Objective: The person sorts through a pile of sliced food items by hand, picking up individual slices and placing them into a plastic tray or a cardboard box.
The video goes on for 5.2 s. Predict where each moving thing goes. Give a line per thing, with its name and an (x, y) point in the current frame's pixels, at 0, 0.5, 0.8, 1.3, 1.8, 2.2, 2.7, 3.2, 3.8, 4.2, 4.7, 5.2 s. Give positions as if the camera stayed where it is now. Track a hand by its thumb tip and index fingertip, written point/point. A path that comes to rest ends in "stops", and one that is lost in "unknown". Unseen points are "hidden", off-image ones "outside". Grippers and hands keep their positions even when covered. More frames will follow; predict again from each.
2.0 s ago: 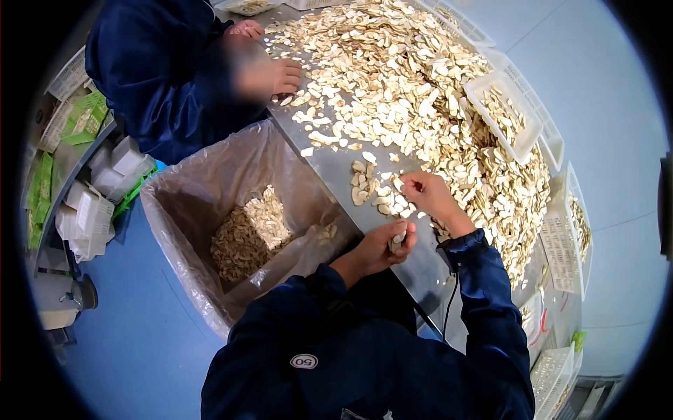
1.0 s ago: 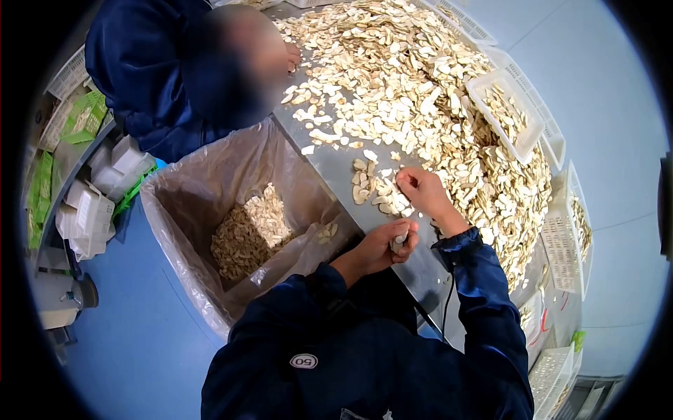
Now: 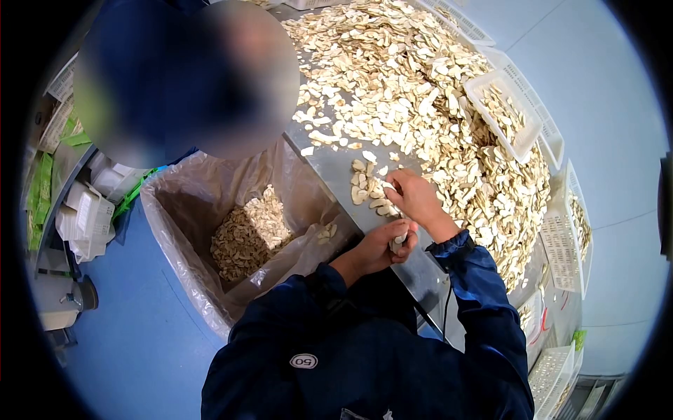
left hand: (404, 225)/(414, 230) (403, 222)/(416, 229) (406, 215)/(422, 219) (404, 227)/(420, 230) stops
right hand: (387, 190)/(392, 182) (417, 180)/(415, 180) (424, 192)/(421, 196) (418, 186)/(414, 181) (432, 178)/(429, 170) (430, 175)/(425, 168) (425, 178)/(420, 176) (423, 191)/(423, 188) (424, 203)/(428, 200) (429, 196)/(424, 191) (433, 190)/(427, 192) (432, 190)/(426, 191)

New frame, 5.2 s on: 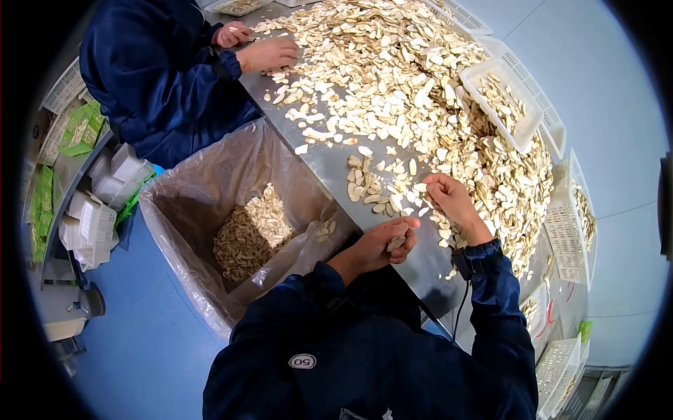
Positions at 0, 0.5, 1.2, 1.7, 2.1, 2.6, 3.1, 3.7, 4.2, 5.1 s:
oval pale dried slice: (420, 188) (415, 205) (406, 224) (407, 226) (407, 227) (408, 227) (407, 227) (408, 227) (408, 227) (409, 222)
right hand: (430, 184)/(425, 185) (423, 201)/(417, 202) (423, 193)/(422, 187) (415, 201)/(413, 188) (416, 206)/(414, 190) (416, 204)/(419, 193) (417, 203)/(421, 200) (436, 169)/(438, 158) (436, 166)/(435, 157) (428, 176)/(423, 173)

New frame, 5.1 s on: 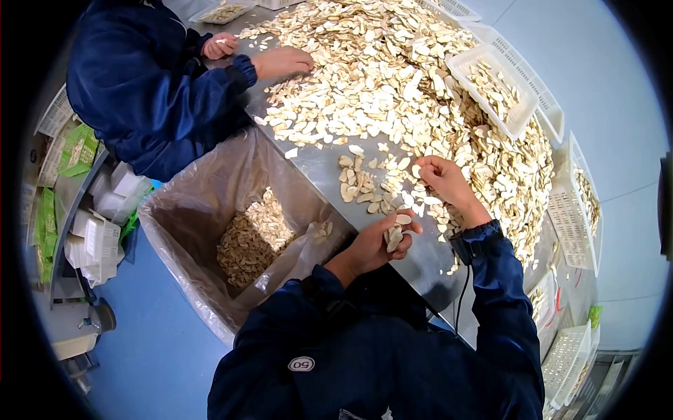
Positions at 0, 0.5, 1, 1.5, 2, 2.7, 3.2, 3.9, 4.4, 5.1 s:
handful of pale dried slices: (393, 236) (393, 235) (394, 237) (430, 237) (483, 236) (477, 237) (468, 240) (461, 242) (474, 237) (475, 238)
left hand: (393, 211)/(415, 215) (390, 209)/(412, 216) (388, 213)/(412, 222) (428, 218)/(441, 228) (444, 196)/(444, 191) (432, 197)/(431, 190) (432, 199)/(431, 196) (428, 201)/(427, 193) (432, 203)/(437, 193) (421, 190)/(418, 187)
right hand: (421, 170)/(416, 168) (414, 166)/(407, 159) (428, 177)/(425, 173) (449, 225)/(432, 218) (492, 217)/(488, 216) (485, 218)/(478, 216) (474, 219)/(468, 215) (464, 224)/(458, 218) (483, 220)/(475, 214) (482, 220)/(476, 216)

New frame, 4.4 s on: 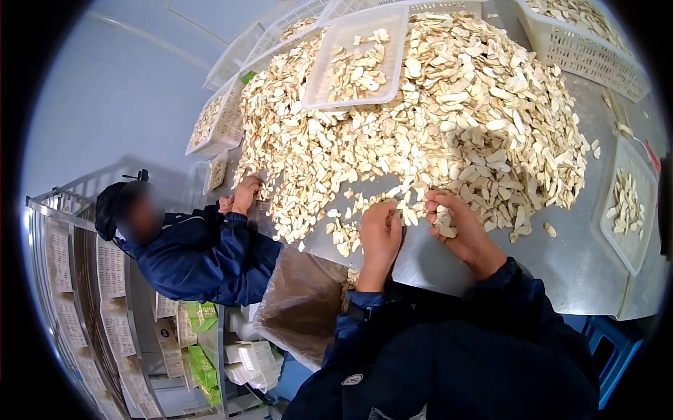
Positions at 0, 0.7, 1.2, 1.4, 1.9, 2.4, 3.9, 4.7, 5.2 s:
handful of pale dried slices: (445, 220) (447, 221) (447, 221) (448, 221) (446, 225) (446, 225) (440, 232) stops
oblong pale dried slice: hidden hidden hidden hidden hidden hidden (396, 203) (407, 212) (398, 213)
left hand: (396, 214)/(392, 204) (383, 210)/(383, 206) (374, 191)/(379, 191) (395, 193)/(391, 186) (385, 193)/(386, 209) (406, 170)/(404, 179) (385, 195)/(392, 192) (400, 202)/(408, 198) (392, 198)/(400, 196)
right hand: (440, 197)/(431, 196) (439, 199)/(433, 198) (438, 198)/(431, 199) (439, 198)/(433, 198) (435, 202)/(427, 201) (435, 202)/(427, 200) (429, 210)/(420, 210) (425, 213)/(417, 215) (425, 215)/(417, 215)

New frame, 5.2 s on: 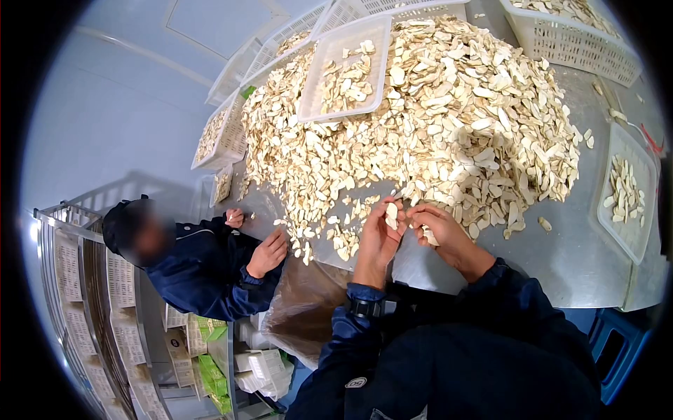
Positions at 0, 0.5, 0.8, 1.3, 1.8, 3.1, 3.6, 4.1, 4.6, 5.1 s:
handful of pale dried slices: (429, 235) (427, 239) (425, 242) (423, 243) (418, 248) (412, 261) (413, 262) (409, 269) stops
left hand: (384, 202)/(392, 199) (412, 185)/(407, 188) (385, 198)/(387, 206) (398, 191)/(393, 191) (399, 190)/(394, 185) (400, 208)/(399, 203) (409, 196)/(408, 188) (394, 212)/(390, 204) (372, 208)/(375, 204) (357, 200)/(363, 201)
right hand: (415, 216)/(408, 217) (413, 220)/(405, 221) (412, 224)/(404, 225) (410, 226)/(403, 228) (404, 236)/(397, 236) (396, 253)/(390, 256) (396, 252)/(390, 256) (391, 261)/(387, 265) stops

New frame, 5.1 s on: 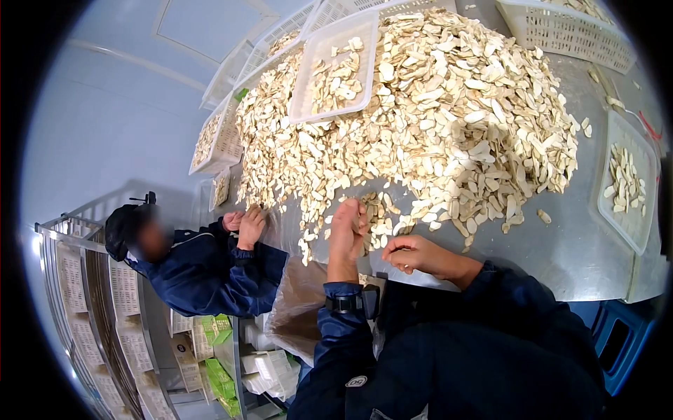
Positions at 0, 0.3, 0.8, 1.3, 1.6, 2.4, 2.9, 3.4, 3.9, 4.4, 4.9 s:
handful of pale dried slices: (405, 267) (405, 267) (405, 267) (404, 267) (404, 267) (404, 267) (405, 267) (406, 266) (412, 257) (417, 251) (452, 202)
left hand: (352, 199)/(357, 200) (370, 205)/(375, 206) (385, 210)/(376, 208) (380, 209)/(376, 208) (384, 211)/(379, 209) (379, 210)/(377, 210) (379, 209)/(375, 209) (401, 213)/(397, 206) (414, 210)/(411, 199) (421, 214)/(416, 208) (407, 204)/(407, 201)

